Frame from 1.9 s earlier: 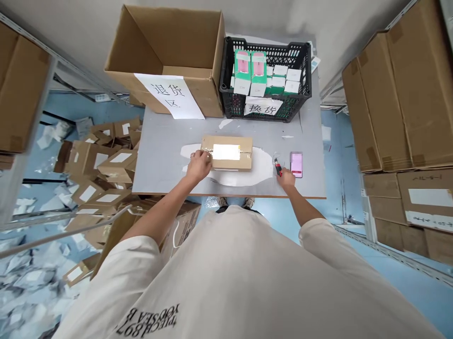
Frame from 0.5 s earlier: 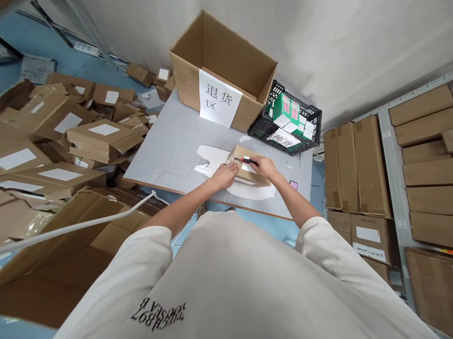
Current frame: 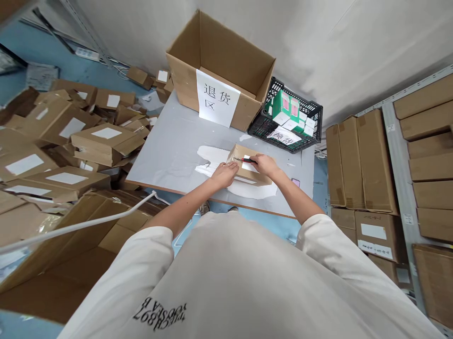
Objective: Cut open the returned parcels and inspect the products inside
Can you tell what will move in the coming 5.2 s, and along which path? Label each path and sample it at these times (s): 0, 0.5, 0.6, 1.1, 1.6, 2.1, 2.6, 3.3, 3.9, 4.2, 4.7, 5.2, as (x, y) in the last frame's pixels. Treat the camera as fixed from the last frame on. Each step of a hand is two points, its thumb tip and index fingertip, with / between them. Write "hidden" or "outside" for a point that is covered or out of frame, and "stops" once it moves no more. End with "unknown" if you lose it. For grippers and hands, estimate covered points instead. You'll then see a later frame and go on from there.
red and black utility knife: (249, 160) (275, 169) (281, 171) (287, 176) (280, 173) (278, 172) (285, 181) (277, 177) (278, 176) (278, 173) (278, 167) (262, 159)
left hand: (233, 176)/(241, 169) (232, 176)/(239, 169) (232, 175)/(238, 169) (251, 178)/(255, 168) (248, 179)/(255, 167) (248, 180)/(254, 167) (255, 174)/(258, 162) (252, 163)/(257, 155) (251, 165)/(257, 156) (251, 165)/(256, 156) (255, 169)/(255, 159) (237, 175)/(238, 170)
right hand: (252, 163)/(250, 163) (276, 171)/(275, 172) (282, 174)/(280, 175) (289, 179)/(285, 177) (283, 175)/(279, 175) (278, 175)/(277, 176) (283, 181)/(284, 184) (277, 181)/(275, 175) (281, 179)/(277, 174) (280, 177)/(278, 171) (278, 171)/(277, 166) (263, 163)/(261, 159)

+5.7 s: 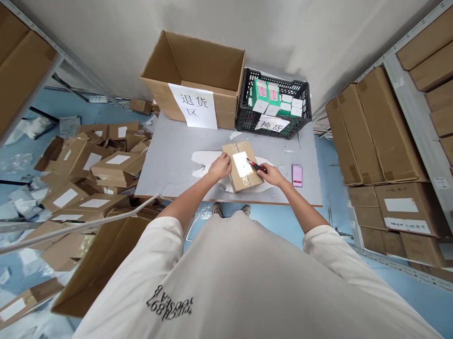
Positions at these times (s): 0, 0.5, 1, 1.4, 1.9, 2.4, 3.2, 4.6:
small cardboard parcel with white label: (242, 166) (242, 166) (238, 166) (232, 162) (229, 166) (232, 164) stops
red and black utility knife: (258, 168) (264, 159) (268, 159) (265, 164) (270, 169) (269, 170) (270, 171) (282, 175)
left hand: (229, 164)/(232, 161) (253, 167)/(244, 153) (250, 180)/(250, 156) (233, 178)/(248, 161) (239, 181)/(247, 167) (242, 179)/(250, 167) (244, 164)/(249, 150) (227, 171)/(225, 159)
right hand: (258, 171)/(257, 169) (261, 161)/(264, 160) (263, 161)/(266, 159) (259, 161)/(262, 162) (265, 166)/(268, 171) (265, 172)/(266, 176) (270, 175)/(265, 170) (279, 180)/(282, 178)

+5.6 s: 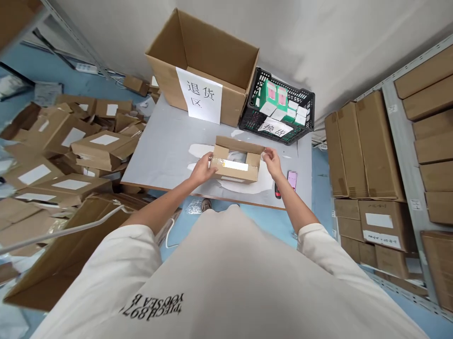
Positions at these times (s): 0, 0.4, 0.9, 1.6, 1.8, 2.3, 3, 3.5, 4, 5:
white packing wrap: (237, 157) (237, 157) (237, 157) (237, 157) (237, 157) (237, 157) (228, 164) (220, 162) (221, 164) (237, 163)
left hand: (216, 169)/(213, 153) (217, 170)/(218, 160) (219, 185)/(228, 175) (216, 180)/(217, 151) (220, 179)/(223, 149) (218, 177)/(221, 146) (219, 179)/(222, 145) stops
right hand: (261, 152)/(262, 147) (248, 154)/(249, 156) (241, 162)/(248, 152) (251, 162)/(254, 150) (268, 164)/(271, 154) (268, 166)/(267, 154) (244, 176)/(242, 175) (224, 163)/(221, 161) (228, 167)/(223, 165) (219, 172)/(220, 157)

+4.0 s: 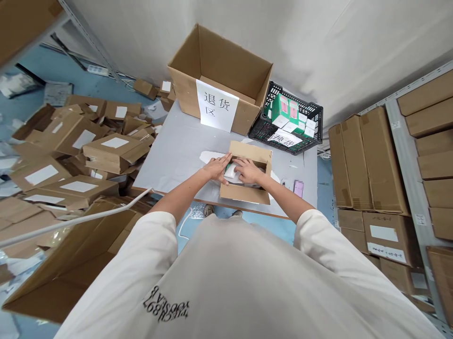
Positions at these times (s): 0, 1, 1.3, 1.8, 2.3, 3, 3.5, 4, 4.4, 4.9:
green and white product box: (236, 174) (231, 172) (229, 173) (235, 171) (251, 165) (296, 137) (288, 156) (283, 170) stops
white packing wrap: (239, 174) (253, 173) stops
left hand: (231, 186)/(233, 153) (230, 188)/(233, 155) (229, 188)/(233, 155) (229, 187)/(232, 154) (227, 184)/(231, 151) (226, 182)/(231, 154) (219, 159)/(222, 151) (217, 158)/(215, 144) (227, 163)/(222, 147) (235, 177)/(235, 165)
right hand: (240, 176)/(235, 173) (229, 179)/(231, 165) (231, 176)/(231, 164) (236, 177)/(238, 166) (252, 170)/(255, 159) (294, 139)/(302, 132) unknown

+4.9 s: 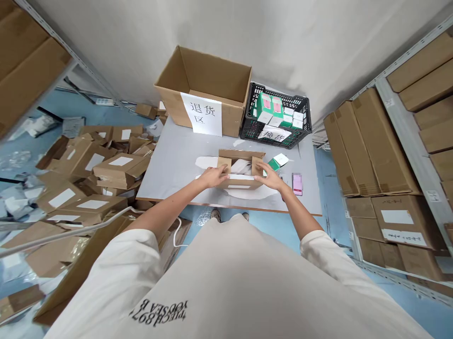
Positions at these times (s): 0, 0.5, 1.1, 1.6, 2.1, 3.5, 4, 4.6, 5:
small cardboard parcel with white label: (239, 170) (240, 170) (212, 150) (195, 145) (191, 146) stops
green and white product box: (278, 162) (278, 162) (278, 162) (278, 162) (275, 163) (259, 170) (247, 174) stops
white packing wrap: (241, 167) (238, 163) (210, 139) (192, 138) stops
left hand: (228, 176)/(228, 165) (219, 177)/(221, 174) (198, 161)/(198, 149) (189, 164)/(187, 149) (233, 158)/(240, 152) (257, 175)/(261, 157) (243, 180)/(246, 156) (248, 164)/(247, 157) (245, 164)/(249, 164)
right hand: (253, 176)/(254, 165) (258, 176)/(257, 173) (232, 155)/(230, 150) (217, 154)/(215, 147) (259, 154)/(257, 151) (267, 174)/(263, 168) (256, 174)/(252, 169) (258, 171)/(256, 170) (249, 176)/(245, 170)

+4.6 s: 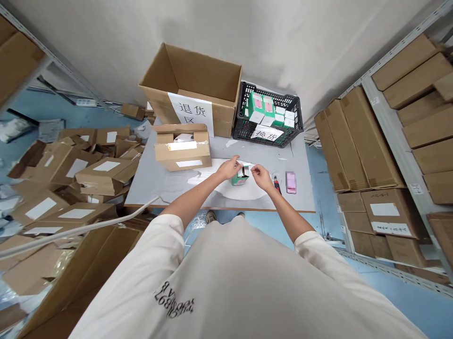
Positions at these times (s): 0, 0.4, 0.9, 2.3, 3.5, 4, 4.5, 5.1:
green and white product box: (241, 174) (238, 174) (239, 173) (240, 174) (244, 164) stops
pale green bottle: hidden hidden (241, 173) (244, 169) (263, 172) (270, 165) (270, 160) (271, 161)
left hand: (241, 165)/(240, 157) (239, 165)/(243, 165) (239, 179)/(240, 171) (236, 181)/(239, 158) (252, 174)/(255, 166) (270, 173)/(266, 162) (267, 165)/(265, 153) (273, 170)/(268, 154)
right hand: (252, 172)/(249, 171) (243, 177)/(239, 171) (250, 175)/(244, 175) (244, 172)/(247, 165) (266, 168)/(271, 162) (282, 155)/(280, 153) (279, 161)/(274, 156) (279, 162)/(275, 157)

